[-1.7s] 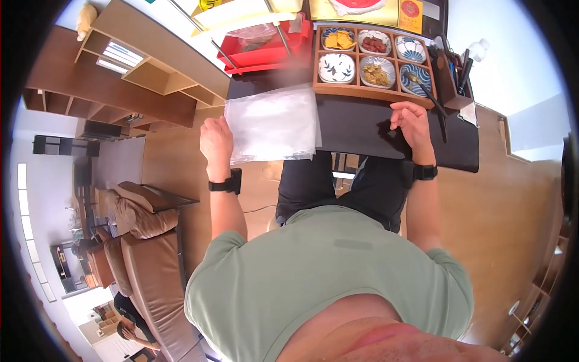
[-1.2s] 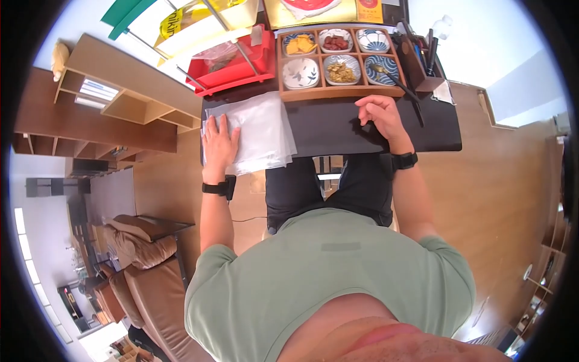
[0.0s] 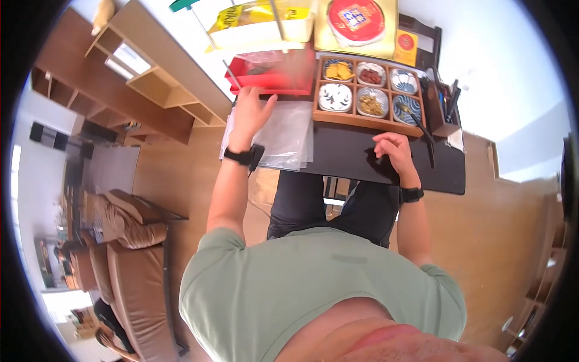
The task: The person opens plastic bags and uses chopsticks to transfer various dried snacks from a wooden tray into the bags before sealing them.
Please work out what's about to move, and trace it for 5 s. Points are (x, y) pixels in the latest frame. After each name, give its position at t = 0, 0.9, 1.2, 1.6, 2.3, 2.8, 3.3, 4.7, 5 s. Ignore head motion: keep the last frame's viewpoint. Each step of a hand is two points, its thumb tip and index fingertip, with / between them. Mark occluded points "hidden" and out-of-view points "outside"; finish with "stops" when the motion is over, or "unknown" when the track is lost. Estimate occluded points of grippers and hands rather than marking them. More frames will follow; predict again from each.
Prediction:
left hand: (273, 98)/(261, 90) (254, 40)/(254, 31) (253, 46)/(254, 39) (280, 46)/(277, 34) (295, 50)/(296, 40) (271, 65)/(277, 56) (269, 66)/(269, 62) (345, 111)/(342, 105) (348, 116)/(348, 110)
right hand: (382, 141)/(374, 140) (381, 142)/(374, 140) (380, 142)/(374, 140) (380, 141)/(374, 140) (381, 143)/(374, 141) (379, 142)/(373, 141) (377, 142)/(372, 141) (358, 115)/(361, 115) (358, 114)/(358, 116)

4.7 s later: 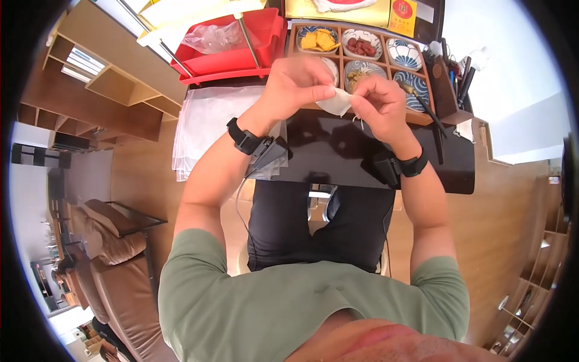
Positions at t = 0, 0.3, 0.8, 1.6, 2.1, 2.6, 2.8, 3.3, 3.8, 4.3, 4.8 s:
small white drawstring tea pouch: (337, 102) (341, 114) (337, 112) (342, 109) (339, 113) (331, 123) (334, 118) (334, 86) (338, 63) (322, 65) (318, 69)
left hand: (331, 94)/(327, 85) (337, 102)/(335, 93) (341, 97)/(336, 91) (331, 99)/(328, 99) (331, 100)/(332, 96) (331, 118)/(323, 110) (332, 110)/(322, 105) (324, 77)/(322, 76) (312, 59)/(309, 55) (313, 61)/(315, 52) (311, 60)/(311, 56)
right hand: (352, 99)/(356, 100) (351, 98)/(351, 101) (344, 103)/(351, 111) (350, 101)/(352, 107) (347, 106)/(355, 114) (339, 112)/(345, 116) (339, 114)/(346, 107) (335, 101)/(332, 75) (342, 67)/(343, 58) (329, 63)/(324, 48) (327, 67)/(322, 50)

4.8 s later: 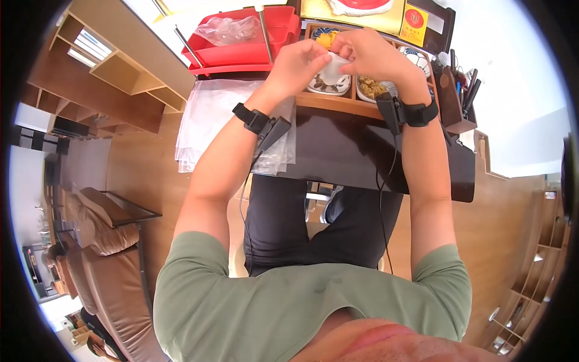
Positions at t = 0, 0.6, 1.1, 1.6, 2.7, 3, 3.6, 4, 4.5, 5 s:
small white drawstring tea pouch: (333, 69) (331, 59) (325, 55) (327, 52) (336, 55) (336, 57) (336, 57) (331, 53) (328, 50) (325, 48)
right hand: (342, 67)/(339, 51) (341, 50)/(344, 47) (338, 49)/(343, 48) (344, 52)/(342, 47) (347, 58)/(355, 53) (343, 60)/(350, 56) (338, 64)/(345, 56) (338, 56)/(342, 47) (333, 51)/(335, 44) (340, 56)/(338, 46)

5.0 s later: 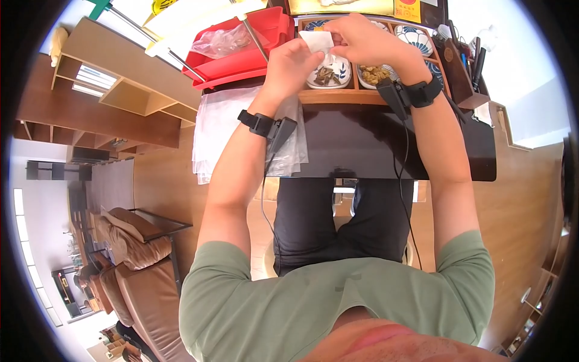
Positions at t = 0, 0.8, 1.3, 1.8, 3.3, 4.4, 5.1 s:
small white drawstring tea pouch: (317, 43) (313, 50) (318, 44) (324, 48) (324, 47) (323, 54) (320, 52)
right hand: (333, 48)/(329, 38) (335, 50)/(334, 45) (338, 48)/(337, 44) (340, 51)/(335, 45) (340, 49)/(340, 44) (332, 52)/(339, 49) (337, 48)/(350, 48)

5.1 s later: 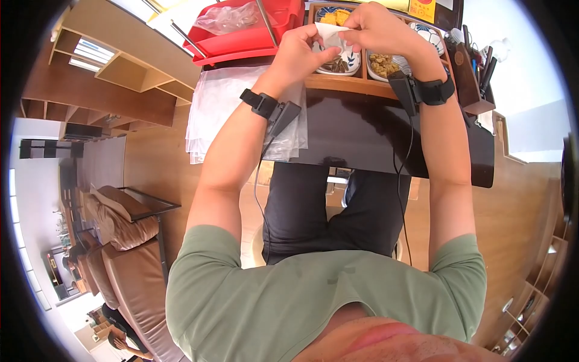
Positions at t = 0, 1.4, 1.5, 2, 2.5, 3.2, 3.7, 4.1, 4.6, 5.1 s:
small white drawstring tea pouch: (332, 37) (338, 33) (338, 33) (339, 35) (333, 40) (337, 40) (347, 39) (346, 39) (345, 37) (343, 35)
left hand: (338, 52)/(333, 38) (331, 40)/(330, 39) (330, 42)/(329, 39) (333, 42)/(333, 39) (338, 46)/(341, 40) (331, 43)/(333, 36) (332, 42)/(336, 38) (334, 44)/(334, 38) stops
right hand: (351, 34)/(364, 36) (345, 46)/(348, 35) (344, 46)/(348, 36) (345, 41)/(347, 32) (350, 38)/(350, 36) (346, 30)/(349, 30) (349, 35)/(350, 31) (351, 39)/(352, 34) (350, 41)/(356, 35) (344, 38)/(350, 32)

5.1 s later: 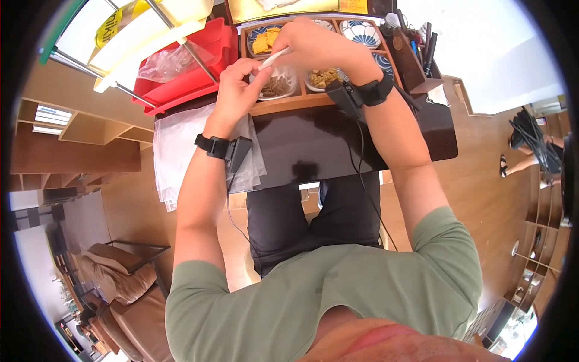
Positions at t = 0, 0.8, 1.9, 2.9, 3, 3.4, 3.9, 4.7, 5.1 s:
small white drawstring tea pouch: (274, 59) (274, 57) (269, 67) (265, 64) (264, 63) (264, 61) (262, 65) stops
left hand: (270, 71)/(267, 70) (266, 67)/(264, 66) (278, 80)/(272, 65) (271, 72)/(271, 60) (270, 71)/(271, 60) (261, 67)/(262, 59) (267, 72)/(267, 62) (270, 69)/(271, 66) (270, 70)/(270, 67)

